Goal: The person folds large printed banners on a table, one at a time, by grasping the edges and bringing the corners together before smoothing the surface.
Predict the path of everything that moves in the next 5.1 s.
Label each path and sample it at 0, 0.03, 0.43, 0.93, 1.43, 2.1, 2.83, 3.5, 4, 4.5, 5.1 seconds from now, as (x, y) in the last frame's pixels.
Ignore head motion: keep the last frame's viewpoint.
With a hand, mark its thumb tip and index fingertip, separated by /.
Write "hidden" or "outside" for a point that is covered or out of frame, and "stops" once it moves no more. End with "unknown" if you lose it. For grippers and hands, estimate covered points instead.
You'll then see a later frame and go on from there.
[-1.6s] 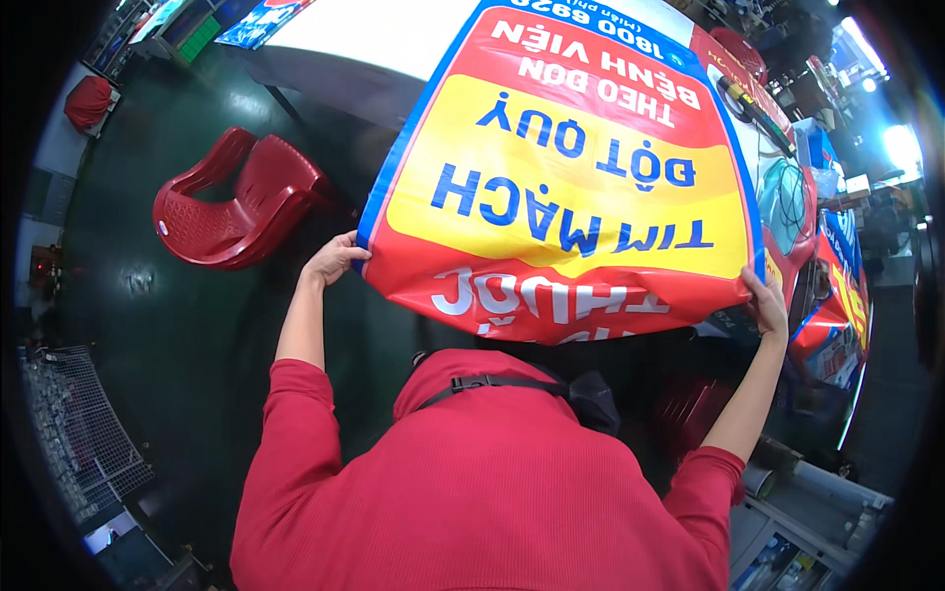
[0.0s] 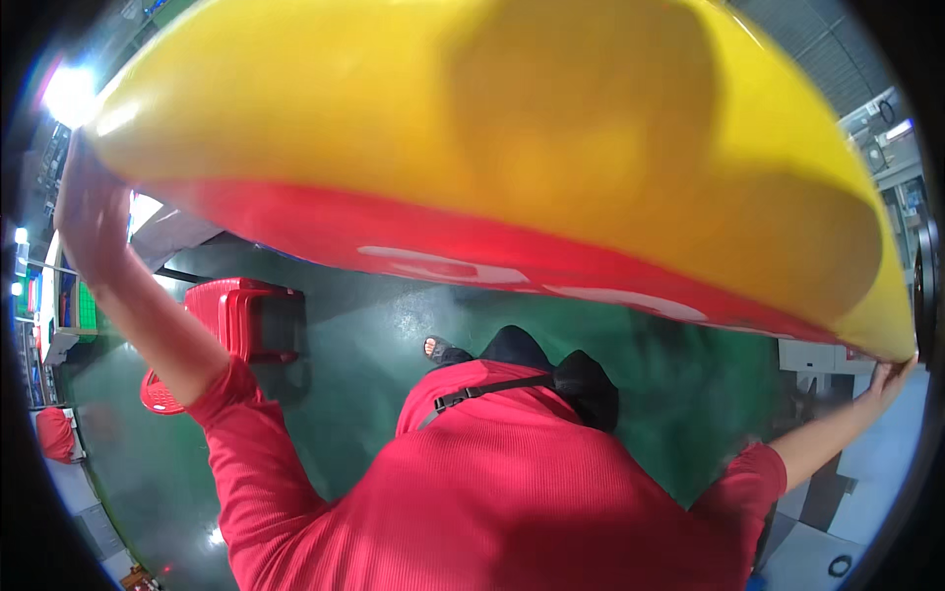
red, yellow and blue pharmacy banner: (502, 155) (496, 224) outside outside outside outside outside outside (541, 590) hidden (412, 370)
left hand: (120, 157)/(104, 128) (123, 198)/(101, 168) (288, 547)/(282, 527) (252, 553)/(247, 522) outside outside unknown

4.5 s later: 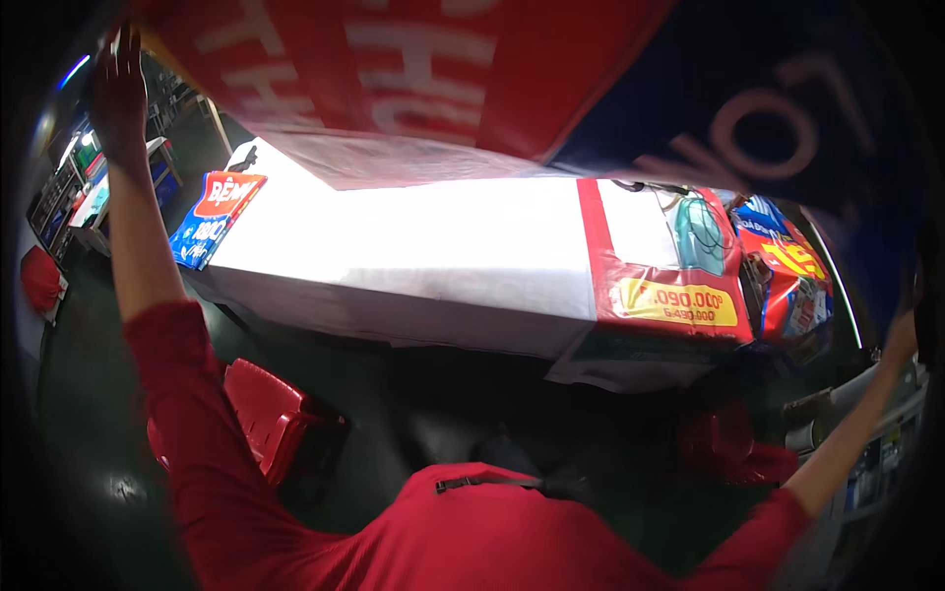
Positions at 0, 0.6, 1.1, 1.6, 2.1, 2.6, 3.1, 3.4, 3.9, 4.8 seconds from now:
red, yellow and blue pharmacy banner: (517, 81) (427, 260) (436, 254) (440, 250) (447, 258) (446, 253) (420, 275) (432, 279) (418, 281) (412, 270)
left hand: (134, 77)/(132, 48) (219, 359)/(221, 344) (198, 329)/(193, 336) (461, 358)/(476, 353) (458, 341)/(460, 325) (364, 330)/(350, 317) (385, 371)/(378, 366) (373, 338)/(363, 336) (267, 357)/(272, 346) (361, 271)/(350, 253)
right hand: (878, 286)/(889, 271) (584, 352)/(569, 334) (567, 340)/(571, 319) (565, 277)/(568, 278) (580, 310)/(582, 312) (578, 329)/(587, 331) (604, 325)/(601, 326) (656, 296)/(648, 289) (637, 333)/(641, 336) (651, 315)/(648, 316)

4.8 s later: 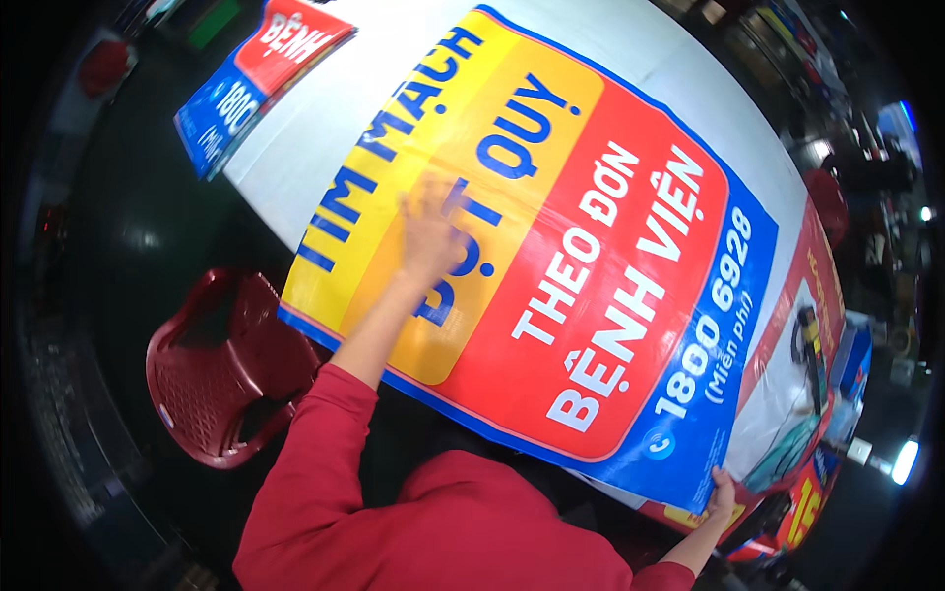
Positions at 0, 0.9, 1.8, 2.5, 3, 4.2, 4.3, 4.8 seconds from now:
red, yellow and blue pharmacy banner: (539, 259) (495, 241) (499, 222) (507, 216) (545, 130) (342, 136) (211, 116) hidden
left hand: (467, 235)/(464, 199) (419, 151)/(444, 155) (369, 205)/(362, 207) (405, 134)/(389, 123) outside (201, 192)/(206, 197) (106, 241)/(115, 244) unknown
right hand: (714, 469)/(712, 461) (353, 255)/(372, 229) (591, 306)/(592, 300) (626, 262)/(638, 264) (799, 207)/(785, 200) (555, 263)/(551, 262) (476, 111)/(477, 123) unknown

